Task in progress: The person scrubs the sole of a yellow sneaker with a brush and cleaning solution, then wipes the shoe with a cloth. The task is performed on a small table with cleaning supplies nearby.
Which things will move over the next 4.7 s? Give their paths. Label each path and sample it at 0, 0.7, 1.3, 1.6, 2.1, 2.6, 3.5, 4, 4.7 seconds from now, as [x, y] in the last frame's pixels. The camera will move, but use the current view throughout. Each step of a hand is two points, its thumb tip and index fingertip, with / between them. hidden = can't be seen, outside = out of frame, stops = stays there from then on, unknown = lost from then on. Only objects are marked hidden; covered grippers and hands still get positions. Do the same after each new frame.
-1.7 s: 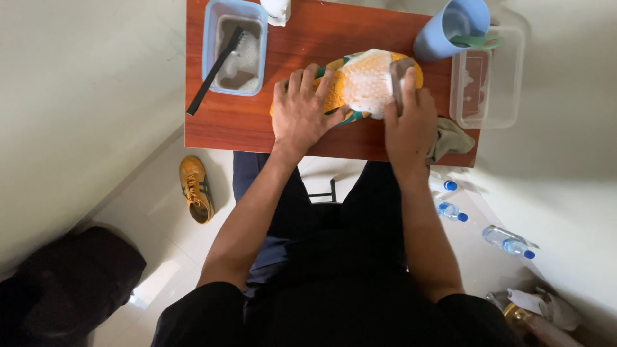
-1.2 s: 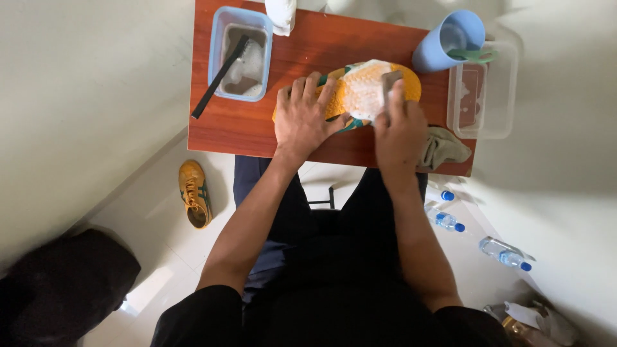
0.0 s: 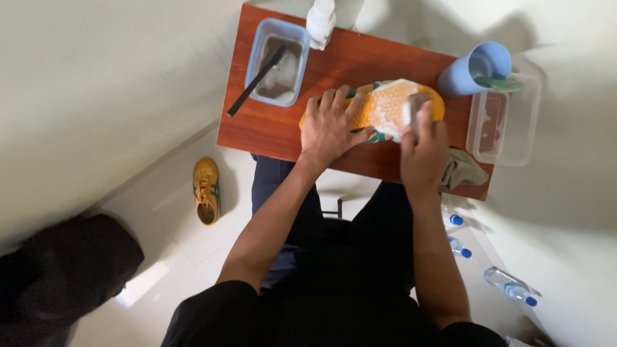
wooden scrub brush: [416, 114] [403, 121] [418, 115] [391, 125] [392, 129] [419, 145] [382, 101] [290, 61] [279, 67]
black toothbrush: [257, 80] [257, 80] [257, 80] [257, 80] [257, 80] [257, 80] [257, 80] [257, 80] [258, 67]
left hand: [372, 127]/[360, 95] [371, 129]/[360, 94] [372, 128]/[360, 93] [373, 128]/[361, 94] [372, 129]/[361, 94] [371, 130]/[360, 95] [360, 133]/[358, 92] [264, 85]/[243, 78] [257, 85]/[250, 68]
right hand: [413, 130]/[429, 102] [396, 133]/[409, 107] [411, 130]/[428, 103] [384, 140]/[399, 114] [382, 143]/[401, 118] [397, 144]/[426, 142] [383, 113]/[404, 94] [283, 69]/[299, 36] [293, 76]/[277, 50]

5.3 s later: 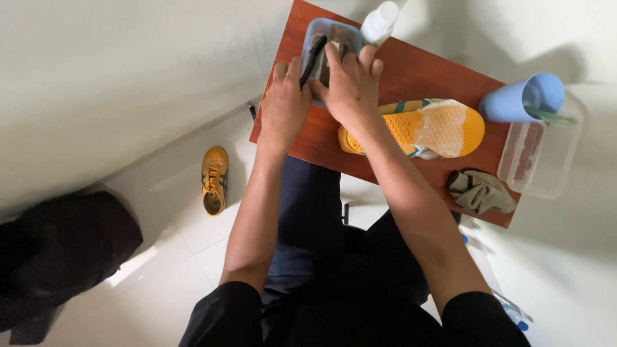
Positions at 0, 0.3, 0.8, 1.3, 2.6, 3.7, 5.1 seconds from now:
black toothbrush: [308, 71] [308, 75] [309, 73] [307, 75] [313, 83] stops
grey-green cloth: [481, 192] [481, 192] [481, 192] [481, 192] [482, 193] [462, 186] [442, 169]
left hand: [304, 85]/[301, 63] [303, 91]/[302, 68] [306, 89]/[302, 64] [305, 89]/[303, 67] [484, 201]/[477, 205] [487, 206]/[530, 200] [468, 160]/[473, 143]
right hand: [311, 79]/[330, 47] [327, 69]/[340, 63] [319, 74]/[336, 71] [313, 81]/[333, 77] [480, 215]/[495, 208] [507, 206]/[507, 190] [506, 161]/[508, 148]

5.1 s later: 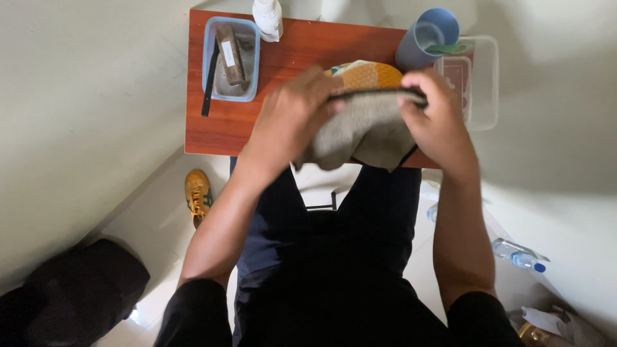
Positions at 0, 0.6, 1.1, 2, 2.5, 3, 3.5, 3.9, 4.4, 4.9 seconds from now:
grey-green cloth: [362, 127] [344, 97] [341, 99] stops
yellow sneaker with green stripes: [342, 85] [332, 95] stops
left hand: [345, 107]/[342, 90] [334, 130]/[335, 71] [333, 134]/[329, 73] [344, 130]/[331, 68] [341, 114]/[333, 67] [338, 115]/[328, 69] [339, 113]/[324, 68] [342, 120]/[326, 69] [323, 107]/[321, 54] [339, 118]/[331, 71]
right hand: [403, 100]/[399, 87] [327, 124]/[342, 64] [344, 130]/[352, 79] [344, 115]/[348, 77] [337, 94]/[361, 56] [332, 140]/[341, 102] [315, 130]/[333, 82] [357, 107]/[392, 75] [307, 128]/[315, 82] [345, 112]/[375, 73]

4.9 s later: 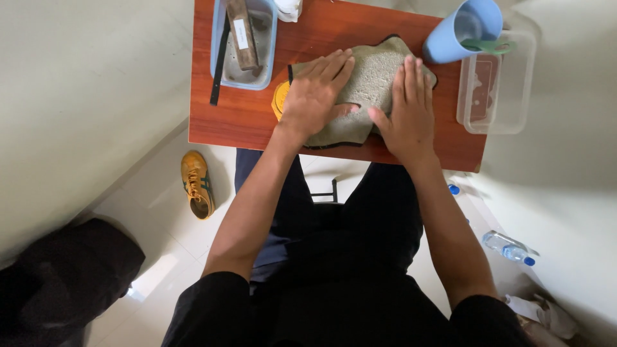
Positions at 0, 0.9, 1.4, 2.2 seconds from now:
left hand: [356, 111]/[353, 59] [359, 110]/[352, 62] [353, 106]/[351, 60] [339, 110]/[337, 71]
right hand: [367, 108]/[401, 66] [372, 129]/[397, 83] [343, 137]/[351, 95] [447, 99]/[447, 91]

